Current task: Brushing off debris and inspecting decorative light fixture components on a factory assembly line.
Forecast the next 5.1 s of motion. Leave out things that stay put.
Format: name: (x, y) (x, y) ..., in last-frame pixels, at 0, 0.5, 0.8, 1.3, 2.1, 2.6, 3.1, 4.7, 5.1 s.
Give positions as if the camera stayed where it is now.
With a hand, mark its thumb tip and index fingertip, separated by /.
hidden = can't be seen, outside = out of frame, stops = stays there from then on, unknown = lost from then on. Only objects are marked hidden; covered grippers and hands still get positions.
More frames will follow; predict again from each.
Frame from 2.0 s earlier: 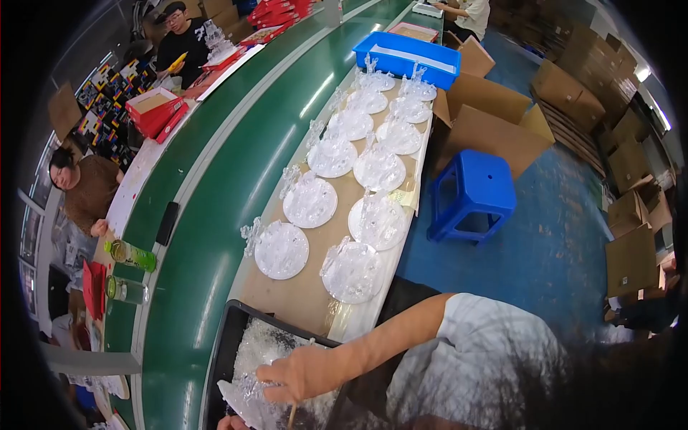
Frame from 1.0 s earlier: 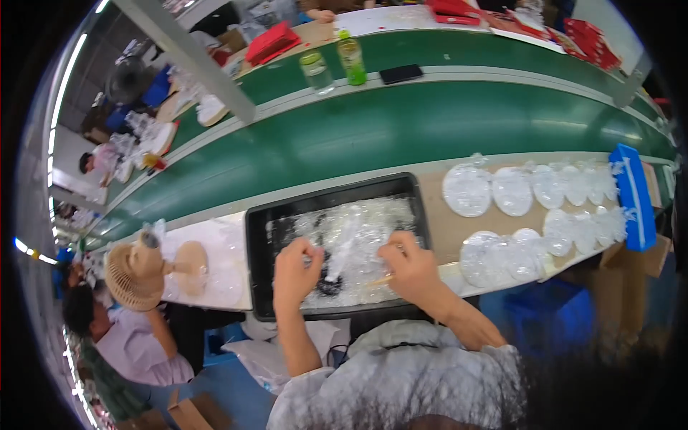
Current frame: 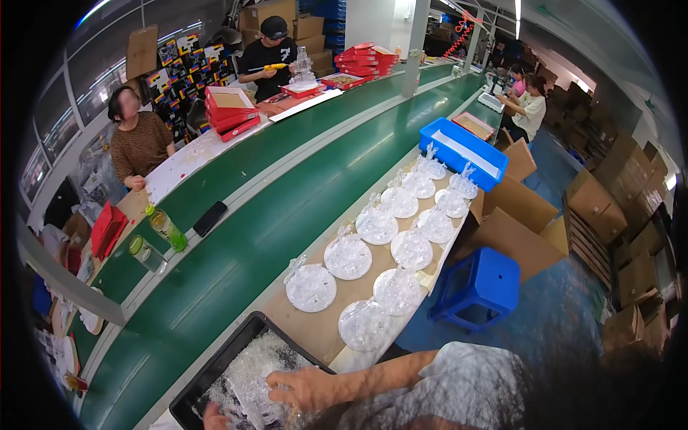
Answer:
clear figurine ornament on round white base: (249, 396) (249, 390) (250, 408) (247, 390) (253, 390) (248, 387) (241, 381) (243, 391) (251, 388)
small wooden paintbrush: (288, 408) (282, 412) (288, 425) (299, 391) (292, 389) (286, 377) (281, 368) (301, 396) (306, 393)
left hand: (242, 397)/(233, 393) (246, 367)/(234, 345) (226, 380)/(213, 346) (222, 397)/(211, 366) outside/(170, 370) (170, 426)/(169, 359) (175, 404)/(157, 343) (209, 421)/(190, 363) (223, 411)/(207, 357)
right hand: (287, 402)/(273, 394) (281, 398)/(269, 391) (285, 406)/(274, 402) (291, 380)/(273, 382) (278, 383)/(262, 377) (270, 375)/(254, 369) (263, 372)/(248, 367) (277, 366)/(262, 368) (281, 374)/(267, 375)

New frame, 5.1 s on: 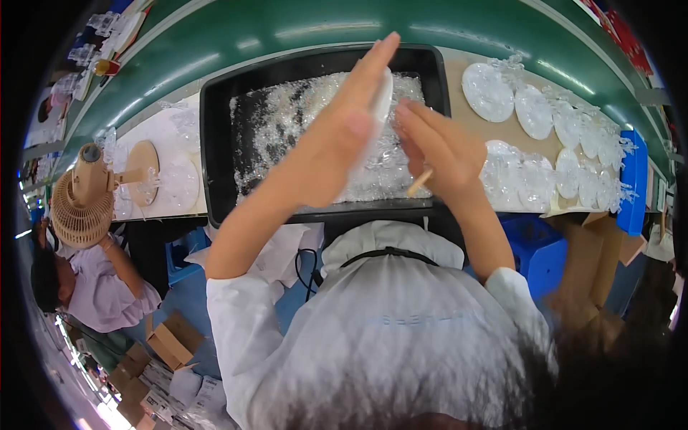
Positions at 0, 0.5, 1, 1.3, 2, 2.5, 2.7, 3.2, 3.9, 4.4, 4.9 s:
clear figurine ornament on round white base: (382, 113) (369, 114) (379, 115) (375, 104) (381, 102) (351, 90) (334, 77) (321, 118) (320, 102) (326, 132) (345, 136)
small wooden paintbrush: (421, 181) (431, 146) hidden hidden hidden hidden (394, 75) (311, 75) (438, 26) (417, 72) (416, 87)
left hand: (339, 100)/(368, 31) (310, 27)/(317, 29) (350, 94)/(369, 32) (329, 179)/(406, 66) (256, 203)/(387, 63) (264, 108)/(319, 10) (327, 97)/(347, 41) (342, 119)/(336, 85) (286, 71)/(282, 67) (275, 73)/(278, 76) (282, 72)/(272, 61)
right hand: (414, 135)/(407, 120) (402, 125)/(405, 104) (408, 112)/(401, 96) (418, 111)/(411, 93) (414, 111)/(411, 93) (413, 95)/(409, 70) (404, 88)/(397, 66) (363, 96)/(358, 83) (388, 39)/(386, 35) (390, 62)/(383, 56) (362, 90)/(359, 83)

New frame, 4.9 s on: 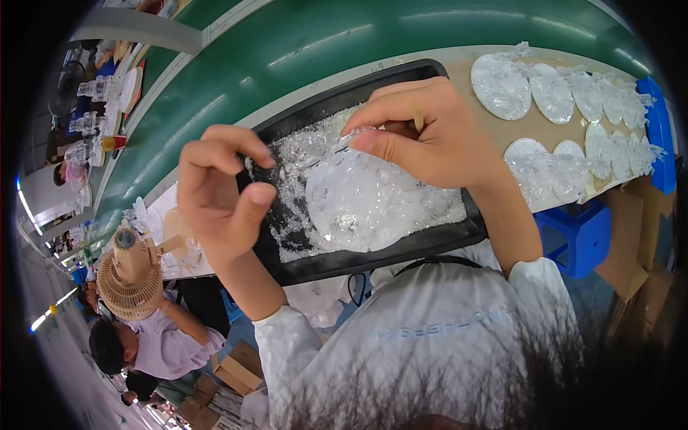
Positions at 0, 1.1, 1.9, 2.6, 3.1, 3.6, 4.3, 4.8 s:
clear figurine ornament on round white base: (359, 199) (324, 182) (322, 168) (320, 155) (320, 160) (320, 170) (318, 168) (309, 172)
small wooden paintbrush: (418, 120) (420, 188) (419, 218) (418, 211) (429, 213) (412, 249) (416, 220) (440, 198)
left hand: (270, 171)/(256, 156) (293, 163)/(286, 157) (298, 183)/(286, 164) (315, 194)/(302, 171) (300, 202)/(290, 177) (260, 147)/(249, 146) (251, 140)/(246, 143) (257, 154)/(248, 152)
right hand: (363, 142)/(356, 135) (406, 194)/(408, 175) (400, 227)/(395, 211) (400, 222)/(398, 205) (399, 216)/(398, 201) (405, 253)/(397, 242) (403, 231)/(405, 215) (436, 203)/(443, 189)

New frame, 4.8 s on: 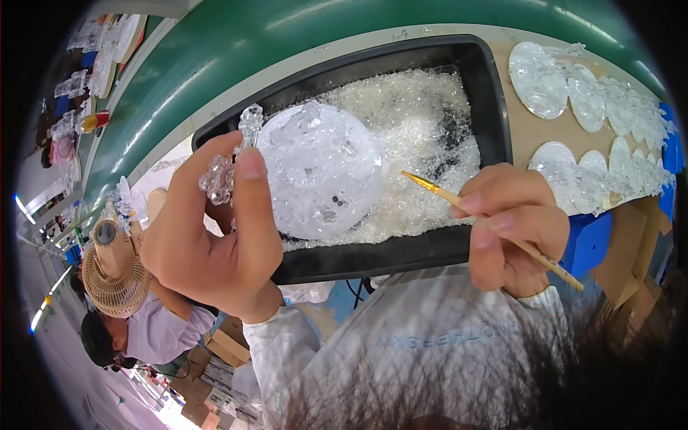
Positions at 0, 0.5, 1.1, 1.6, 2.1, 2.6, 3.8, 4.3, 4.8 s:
clear figurine ornament on round white base: (316, 171) (326, 168) (322, 169) (333, 174) (343, 174) (346, 163) (346, 163) (357, 153) (547, 185)
small wooden paintbrush: (486, 226) (465, 217) (463, 230) (507, 260) (511, 259) (457, 260) (461, 270) (524, 296) (581, 312)
left hand: (243, 145)/(231, 141) (267, 156)/(249, 144) (298, 207)/(290, 173) (258, 296)/(225, 288) (245, 284)/(211, 247) (212, 292)/(189, 228) (234, 270)/(192, 231) (267, 161)/(254, 140) (536, 135)/(528, 111)
right hand: (475, 226)/(497, 222) (447, 213)/(452, 211) (439, 230)/(451, 228) (517, 295)/(539, 277) (509, 292)/(527, 278) (462, 293)/(482, 288) (458, 287)/(476, 291) (502, 333)/(524, 323) (583, 320)/(583, 288)

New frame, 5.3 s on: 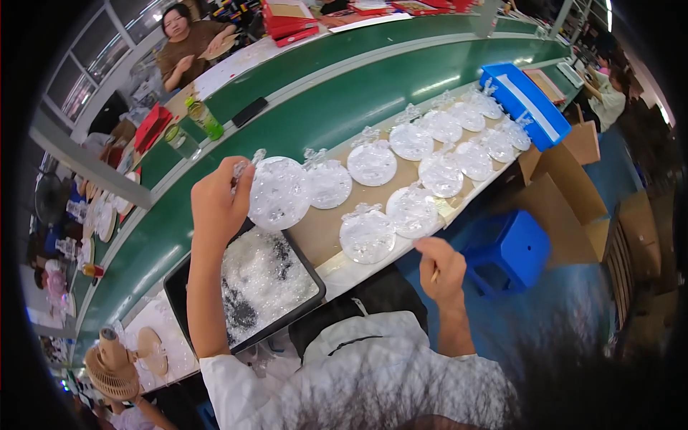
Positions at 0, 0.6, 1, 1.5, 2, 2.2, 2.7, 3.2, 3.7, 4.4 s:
clear figurine ornament on round white base: (276, 193) (292, 214) (306, 248) (308, 249) stops
small wooden paintbrush: (434, 275) (316, 150) (312, 145) (342, 131) (372, 119) (372, 115) (395, 107) (416, 100) (417, 97) (379, 205)
clear figurine ornament on round white base: (372, 162) (372, 162) (372, 162) (372, 163) (365, 154) (363, 151) stops
left hand: (250, 168)/(245, 166) (270, 196)/(264, 188) (287, 248)/(284, 238) (289, 251)/(284, 242) (299, 256)/(292, 247) (300, 255)/(293, 247) (299, 264)/(293, 255) stops
right hand: (423, 250)/(418, 244) (314, 170)/(307, 165) (312, 160)/(308, 158) (376, 150)/(362, 138) (370, 127)/(368, 128) (370, 123)/(367, 125) (422, 130)/(407, 114) (411, 104)/(411, 106) (408, 103)/(409, 105) (379, 216)/(381, 207)

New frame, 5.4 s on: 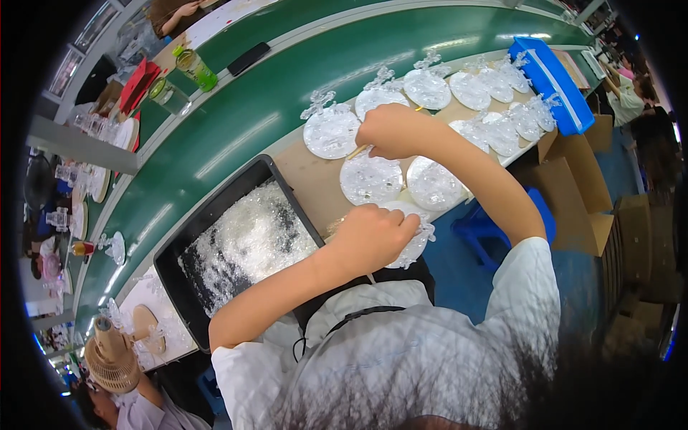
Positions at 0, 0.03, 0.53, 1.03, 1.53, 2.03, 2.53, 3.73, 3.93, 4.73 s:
small wooden paintbrush: (376, 138) (374, 138) (372, 133) (396, 150) (374, 147) (378, 137) (443, 174) hidden hidden (390, 245)
clear figurine ornament on round white base: (434, 183) (434, 183) (434, 183) (434, 183) (434, 183) (434, 183) (428, 173) (415, 150) (417, 151) (376, 158)
clear figurine ornament on round white base: (116, 247) (116, 247) (116, 247) (116, 247) (116, 247) (116, 247) (116, 247) (116, 247) (116, 247) (152, 158)
left hand: (409, 233)/(398, 229) (411, 233)/(398, 229) (401, 227)/(393, 219) (394, 233)/(389, 224) (392, 233)/(392, 228) (394, 230)/(396, 217) (380, 244)/(374, 245) (290, 252)/(286, 234) (180, 183)/(172, 172) (137, 145)/(131, 143)
right hand: (376, 153)/(371, 146) (377, 155)/(371, 148) (372, 151)/(363, 138) (398, 161)/(390, 138) (371, 152)/(367, 144) (376, 146)/(374, 138) (435, 180)/(426, 151) (427, 137)/(415, 118) (431, 132)/(424, 119) (373, 223)/(359, 207)

